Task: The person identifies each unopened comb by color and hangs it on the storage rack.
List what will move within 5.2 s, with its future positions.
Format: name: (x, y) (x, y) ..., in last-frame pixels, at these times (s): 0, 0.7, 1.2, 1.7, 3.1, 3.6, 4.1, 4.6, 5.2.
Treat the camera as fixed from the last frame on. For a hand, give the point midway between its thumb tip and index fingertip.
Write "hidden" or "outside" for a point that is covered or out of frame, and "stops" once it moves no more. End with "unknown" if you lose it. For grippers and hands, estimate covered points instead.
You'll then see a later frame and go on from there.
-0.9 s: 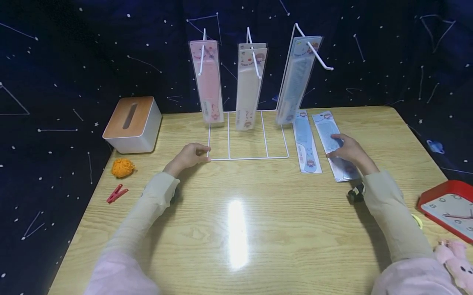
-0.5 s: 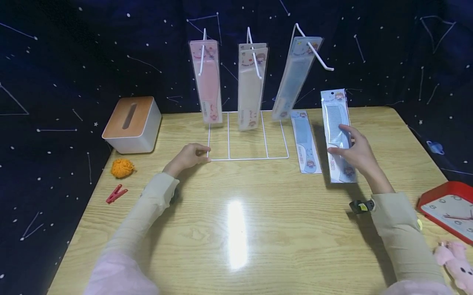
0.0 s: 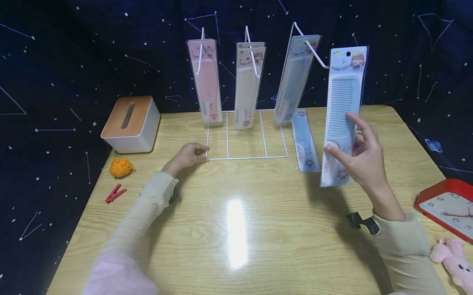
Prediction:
blue comb in clear packaging: (343, 116) (321, 120) (302, 93) (300, 85) stops
blue comb in clear packaging: (305, 140) (305, 140) (305, 140) (305, 140) (308, 145) (319, 144) (347, 110) (330, 126) (312, 106)
right hand: (342, 131) (323, 131) (303, 105) (300, 98) (306, 145) (322, 142) (345, 124) (331, 142) (314, 116)

